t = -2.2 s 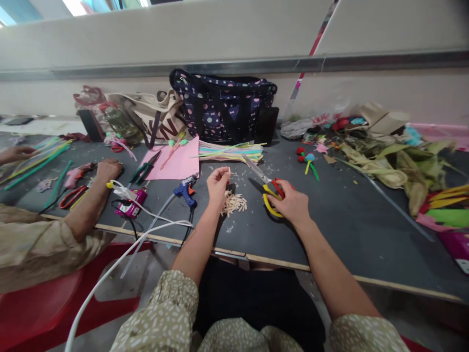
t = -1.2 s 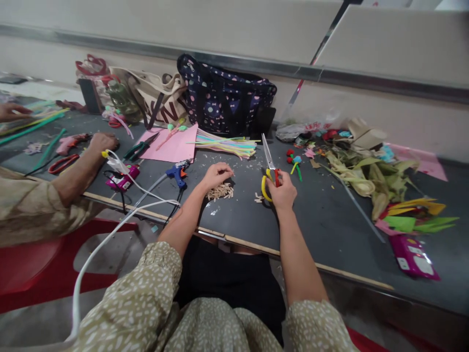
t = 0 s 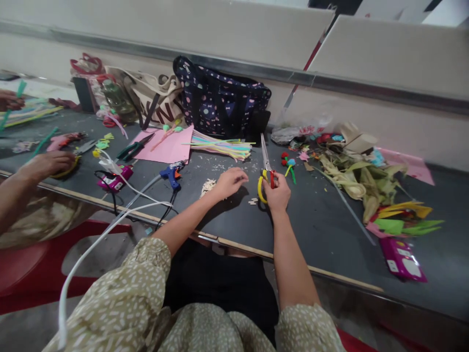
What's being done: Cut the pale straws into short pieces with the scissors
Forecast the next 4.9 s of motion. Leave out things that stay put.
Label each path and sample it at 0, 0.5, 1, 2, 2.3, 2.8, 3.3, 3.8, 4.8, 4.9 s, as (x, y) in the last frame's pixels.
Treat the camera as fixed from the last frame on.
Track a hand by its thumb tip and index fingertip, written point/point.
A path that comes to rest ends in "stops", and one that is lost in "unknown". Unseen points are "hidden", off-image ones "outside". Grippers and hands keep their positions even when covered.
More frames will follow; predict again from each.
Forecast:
scissors with red and yellow handles: (267, 171) (250, 182) (244, 186) stops
short pale straw piece: (245, 180) (218, 157) stops
left hand: (245, 181)/(247, 183) (219, 158)/(220, 155) (221, 159)/(221, 156) (219, 161)/(218, 158) stops
right hand: (262, 179)/(271, 175) (249, 188)/(258, 178) (245, 193)/(252, 180) (243, 192)/(250, 181) stops

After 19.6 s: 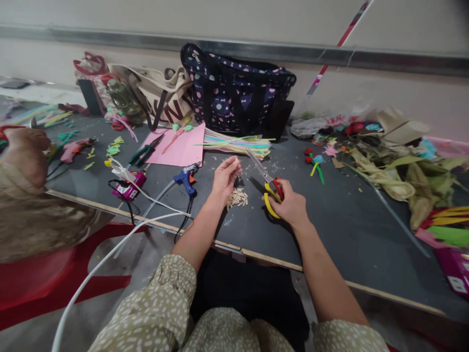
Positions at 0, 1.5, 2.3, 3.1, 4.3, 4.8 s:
scissors with red and yellow handles: (267, 185) (264, 189) (264, 189) (274, 182) (292, 174) (290, 174)
left hand: (238, 162)/(236, 158) (237, 161)/(234, 159) (238, 162)/(236, 159) (240, 163)/(237, 158) (276, 204)/(275, 204) (277, 204)/(274, 205)
right hand: (266, 196)/(275, 182) (265, 198)/(273, 183) (265, 198)/(272, 184) (273, 190)/(285, 181) (290, 180)/(298, 178) (288, 181)/(297, 177)

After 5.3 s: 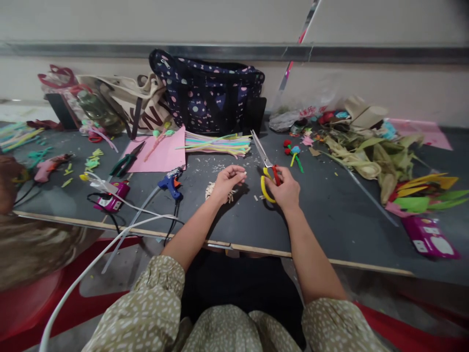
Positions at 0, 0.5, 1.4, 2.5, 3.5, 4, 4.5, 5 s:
scissors with red and yellow handles: (267, 170) (255, 178) (247, 185) stops
short pale straw piece: (243, 174) (221, 161) (216, 162) (217, 162) stops
left hand: (245, 174)/(245, 172) (224, 162)/(222, 161) (219, 161)/(218, 161) (219, 161)/(217, 162) (219, 160)/(217, 161) (218, 160)/(216, 160) (219, 161)/(216, 159) (221, 162)/(218, 159)
right hand: (264, 178)/(274, 170) (252, 192)/(260, 174) (248, 194)/(255, 178) stops

